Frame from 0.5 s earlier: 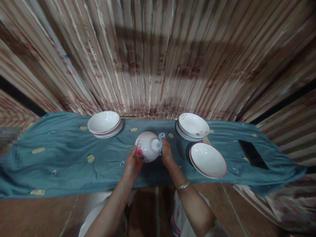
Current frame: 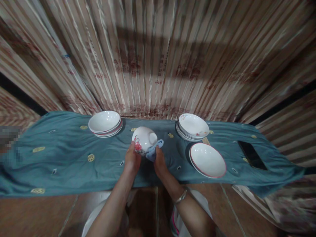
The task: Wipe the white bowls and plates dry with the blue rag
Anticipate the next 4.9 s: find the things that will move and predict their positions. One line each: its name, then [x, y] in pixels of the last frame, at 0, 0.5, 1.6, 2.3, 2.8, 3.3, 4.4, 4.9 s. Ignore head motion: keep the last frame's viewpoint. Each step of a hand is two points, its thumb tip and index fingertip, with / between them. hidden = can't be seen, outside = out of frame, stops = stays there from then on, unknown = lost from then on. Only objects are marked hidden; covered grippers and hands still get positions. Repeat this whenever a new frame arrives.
white bowl with red flower pattern: [144, 141] [145, 138] [150, 143] [153, 147] [156, 148] hidden [159, 149] [157, 150]
blue rag: [153, 151] hidden [161, 154] [169, 150] [169, 148] [169, 143] [144, 146] [145, 162]
left hand: [135, 138]/[139, 136] [137, 140]/[140, 142] [153, 150]/[155, 155] [160, 160]/[159, 162] [162, 164]/[164, 160] unknown

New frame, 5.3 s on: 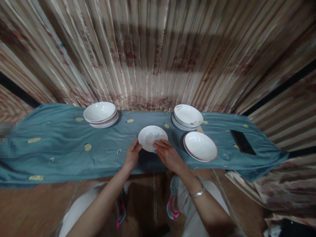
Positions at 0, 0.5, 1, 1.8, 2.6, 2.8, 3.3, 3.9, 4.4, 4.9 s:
white bowl with red flower pattern: [153, 138] [152, 139] [153, 139] [164, 133] [202, 142] [202, 143] stops
blue rag: [155, 149] [162, 134] [168, 145] [186, 144] [224, 155] [224, 155] [224, 156] [203, 156] [146, 157] [130, 137]
left hand: [143, 144]/[142, 138] [144, 144]/[142, 137] [143, 144]/[142, 137] [153, 137]/[152, 131] [187, 144]/[186, 137] [187, 144]/[187, 138] [188, 144]/[185, 137] [172, 146]/[166, 137] [118, 132]/[108, 127] [105, 127]/[94, 122]
right hand: [157, 149]/[151, 146] [164, 134]/[160, 130] [170, 136]/[166, 130] [188, 133]/[186, 141] [226, 142]/[226, 154] [225, 143]/[228, 155] [224, 143]/[225, 155] [208, 140]/[194, 142] [141, 146]/[137, 150] unknown

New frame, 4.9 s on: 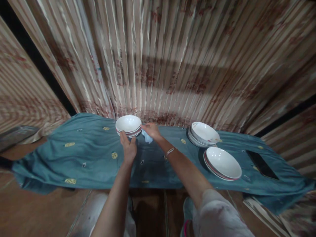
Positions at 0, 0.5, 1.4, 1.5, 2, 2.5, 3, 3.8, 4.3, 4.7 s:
white bowl with red flower pattern: [128, 124] [127, 124] [129, 119] [133, 119] [161, 144] [170, 153] [171, 154] stops
blue rag: [154, 147] [143, 133] [146, 129] [150, 130] [178, 161] [173, 154] [168, 156] [165, 155] [174, 145] [178, 151]
left hand: [133, 136]/[122, 131] [131, 137]/[122, 131] [130, 135]/[121, 129] [131, 135]/[124, 130] [158, 153]/[152, 146] [163, 160]/[160, 153] [165, 161]/[163, 153] [167, 159]/[160, 149] stops

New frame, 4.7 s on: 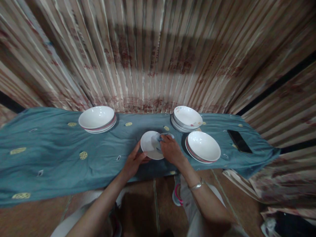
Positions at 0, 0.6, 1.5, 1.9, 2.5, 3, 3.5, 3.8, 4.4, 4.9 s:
white bowl with red flower pattern: [153, 145] [156, 144] [155, 145] [156, 145] stops
blue rag: [160, 141] [154, 156] [155, 148] [156, 154] [153, 144] [159, 138] [162, 143] [163, 150] [155, 155] [155, 145]
left hand: [147, 152]/[141, 141] [150, 152]/[144, 140] [150, 151]/[144, 139] [151, 152]/[145, 139] [154, 154]/[147, 140] stops
right hand: [162, 145]/[160, 147] [153, 153]/[148, 156] [157, 148]/[156, 150] [152, 150]/[155, 158] [153, 140]/[151, 137] [162, 137]/[158, 132] [165, 143]/[163, 143] [165, 149]/[164, 152] [156, 152]/[147, 150] [159, 148]/[153, 141]

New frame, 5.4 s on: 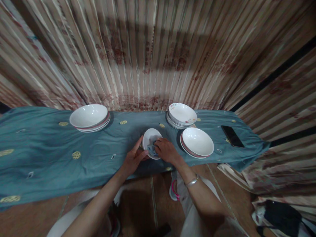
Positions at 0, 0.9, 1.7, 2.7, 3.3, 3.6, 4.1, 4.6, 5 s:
white bowl with red flower pattern: [153, 144] [151, 142] [145, 142] [149, 143] [148, 141] [148, 141] [145, 142] stops
blue rag: [153, 147] [156, 160] [162, 141] [146, 133] [139, 148] [147, 155] [161, 137] [161, 135] [162, 130]
left hand: [148, 150]/[142, 138] [145, 150]/[138, 137] [136, 149]/[134, 139] [140, 147]/[138, 136] [142, 152]/[139, 136] [141, 150]/[138, 136] [136, 146]/[130, 134] [150, 155]/[154, 154] [143, 141]/[144, 141]
right hand: [155, 147]/[154, 147] [155, 161]/[149, 156] [164, 144]/[157, 138] [149, 135]/[143, 126] [144, 153]/[135, 151] [153, 154]/[144, 156] [166, 137]/[162, 133] [166, 136]/[162, 132] [168, 129]/[165, 128]

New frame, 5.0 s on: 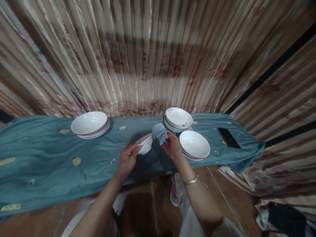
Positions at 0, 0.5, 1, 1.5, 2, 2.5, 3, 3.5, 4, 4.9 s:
white bowl with red flower pattern: [144, 144] [143, 143] [142, 145] [139, 144] [139, 144] [140, 143] [139, 144] [136, 146] [136, 145] [140, 142]
blue rag: [160, 134] [143, 140] [138, 140] [143, 134] [150, 139] [151, 139] [146, 133] [136, 138] [147, 143] [152, 135]
left hand: [142, 145]/[143, 146] [138, 143]/[138, 143] [136, 144]/[137, 143] [134, 143]/[136, 143] [132, 143]/[136, 143] [132, 143]/[135, 143] [137, 147]/[135, 139] [133, 144]/[133, 142] [132, 144]/[131, 143] [135, 144]/[133, 143]
right hand: [165, 133]/[162, 132] [145, 149]/[140, 140] [139, 148]/[136, 135] [145, 138]/[142, 128] [151, 133]/[147, 129] [152, 132]/[148, 129] [148, 134]/[145, 127] [137, 145]/[133, 134] [149, 137]/[146, 130] [153, 134]/[151, 129]

